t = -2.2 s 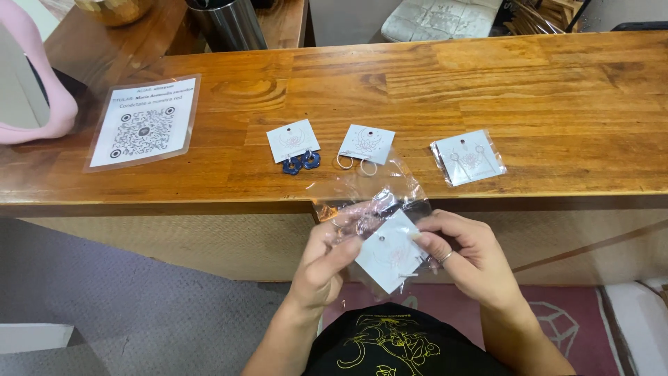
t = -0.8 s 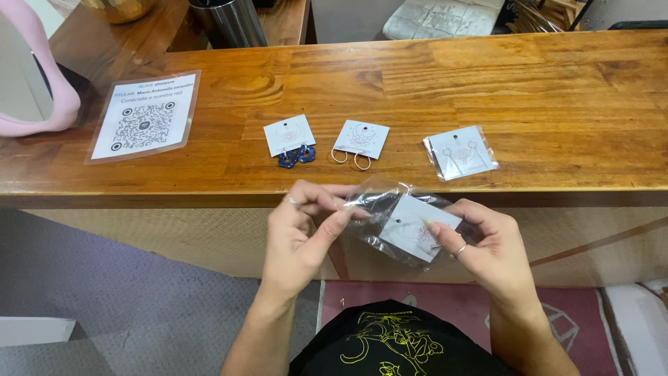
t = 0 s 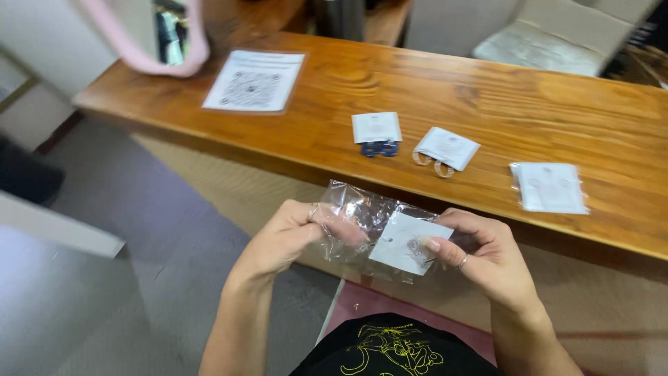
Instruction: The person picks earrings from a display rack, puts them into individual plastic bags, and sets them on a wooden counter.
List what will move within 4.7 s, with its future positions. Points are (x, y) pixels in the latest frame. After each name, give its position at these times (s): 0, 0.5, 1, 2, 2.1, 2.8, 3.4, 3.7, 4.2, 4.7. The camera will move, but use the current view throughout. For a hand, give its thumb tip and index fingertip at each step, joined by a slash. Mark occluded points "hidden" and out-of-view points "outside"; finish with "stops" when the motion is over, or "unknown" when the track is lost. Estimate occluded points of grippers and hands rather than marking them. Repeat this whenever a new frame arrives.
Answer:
white card with small hoop earrings: (410, 244) (300, 237) (279, 246) (302, 249) (303, 253) (345, 198) (344, 217) (351, 218) (360, 223) (375, 238)
clear plastic bag: (371, 230) (287, 240) (261, 248) (306, 238) (305, 245) (332, 169) (338, 190) (346, 194) (354, 198) (381, 221)
left hand: (337, 235)/(358, 242) (276, 251)/(273, 246) (241, 256)/(239, 251) (283, 252)/(278, 250) (298, 248)/(295, 246) (253, 222)/(245, 162) (306, 223)/(296, 202) (329, 223)/(309, 202) (338, 222)/(320, 199) (359, 232)/(349, 202)
right hand: (426, 243)/(423, 245) (335, 229)/(333, 247) (320, 244)/(316, 248) (342, 265)/(333, 222) (370, 240)/(351, 188) (371, 186)/(374, 171) (370, 208)/(370, 191) (378, 203)/(378, 194) (448, 155)/(436, 149) (395, 192)/(400, 181)

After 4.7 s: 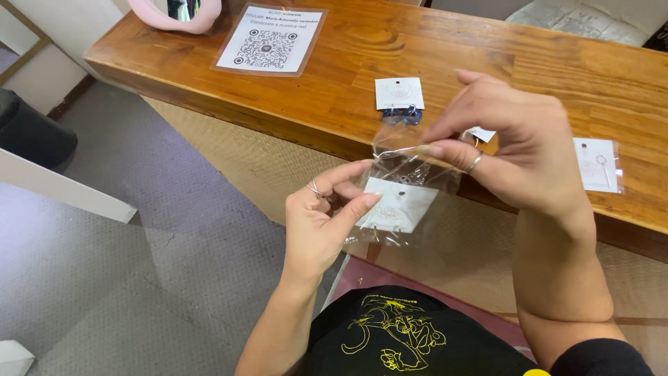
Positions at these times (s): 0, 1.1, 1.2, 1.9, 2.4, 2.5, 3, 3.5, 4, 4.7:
white card with small hoop earrings: (395, 205) (406, 202) (405, 196) (469, 166) (656, 117) (622, 128) (531, 157) (476, 181) (449, 172) (442, 179)
clear plastic bag: (405, 185) (421, 197) (422, 191) (404, 186) (352, 52) (359, 46) (341, 71) stops
left hand: (378, 197)/(369, 166) (393, 200)/(389, 178) (395, 199)/(391, 178) (406, 214)/(405, 189) (327, 91)/(268, 40) (321, 77)/(270, 21) (411, 121)/(394, 92) (467, 184)/(479, 192) (437, 175)/(455, 174) (441, 186)/(454, 184)
right hand: (423, 153)/(429, 142) (430, 200)/(428, 185) (424, 203)/(431, 188) (503, 165)/(505, 162) outside outside (570, 145)/(574, 133) (542, 180)/(526, 158) (494, 205)/(455, 217) (450, 215)/(465, 229)

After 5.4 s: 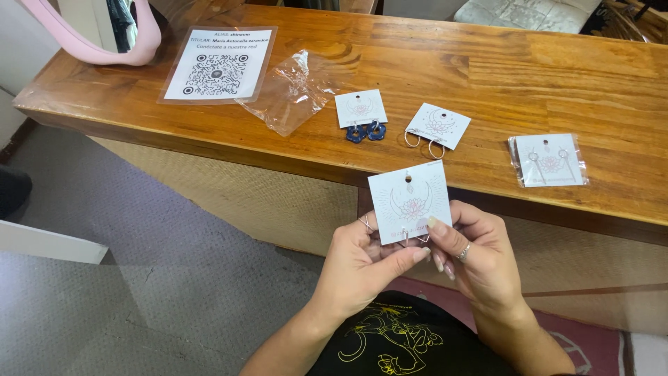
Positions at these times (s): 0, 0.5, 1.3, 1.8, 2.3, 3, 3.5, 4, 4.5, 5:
white card with small hoop earrings: (410, 203) (397, 198) (434, 207) (496, 207) (495, 217) (419, 239) (420, 246) (426, 252) (471, 193) (416, 237)
clear plastic bag: (292, 92) (292, 92) (292, 92) (293, 96) (309, 57) (386, 218) (394, 221) (403, 226) (425, 244) (402, 258)
left hand: (423, 253)/(421, 219) (412, 257)/(399, 212) (384, 206)/(382, 185) (309, 70)/(295, 44) (282, 45)/(277, 50) (363, 209)/(353, 177) (380, 225)/(366, 223) (375, 234)/(369, 231) (378, 264)/(373, 240) (369, 275)/(377, 261)
right hand: (433, 224)/(439, 243) (430, 209)/(424, 232) (458, 216)/(453, 208) (520, 217)/(518, 215) (522, 223)/(527, 219) (441, 232)/(440, 231) (443, 233)/(439, 229) (448, 244)/(448, 244) (508, 209)/(529, 190) (458, 246)/(465, 230)

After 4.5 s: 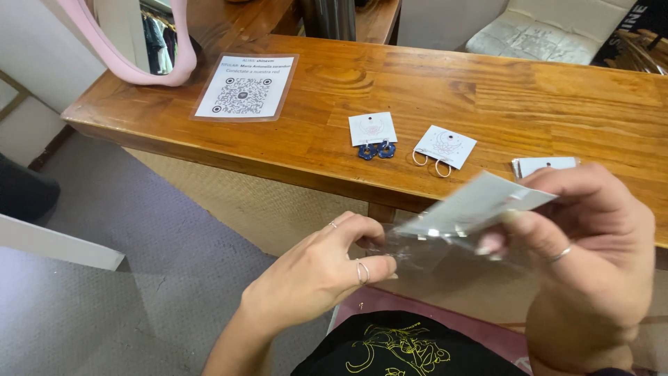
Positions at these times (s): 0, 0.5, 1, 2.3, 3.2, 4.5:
white card with small hoop earrings: (475, 207) (423, 247) (419, 263) (422, 245) (417, 221) (416, 235)
clear plastic bag: (433, 256) (410, 269) (425, 281) (425, 215) (397, 198) (393, 208)
left hand: (387, 272)/(383, 251) (378, 280)/(386, 268) (403, 283)/(410, 271) (379, 243)/(355, 197) (396, 258)/(388, 235) (395, 263)/(385, 244)
right hand: (509, 222)/(528, 205) (463, 257)/(470, 242) (458, 263)/(447, 253) (446, 232)/(451, 205) (443, 237)/(440, 235) (445, 249)/(447, 249)

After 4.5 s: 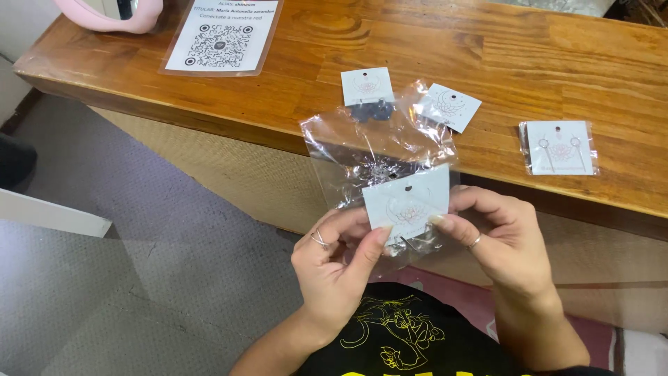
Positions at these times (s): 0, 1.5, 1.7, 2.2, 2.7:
white card with small hoop earrings: (408, 205) (377, 196) (368, 184) (417, 174) (420, 163)
clear plastic bag: (384, 175) (360, 181) (347, 156) (425, 131) (428, 122)
left hand: (385, 235)/(375, 215) (347, 203)/(337, 195) (338, 197)/(329, 184) (392, 176)/(392, 160) (391, 175)/(376, 136)
right hand: (439, 220)/(441, 219) (445, 220)/(455, 199) (473, 217)/(478, 170) (438, 200)/(449, 130) (449, 172)/(458, 183)

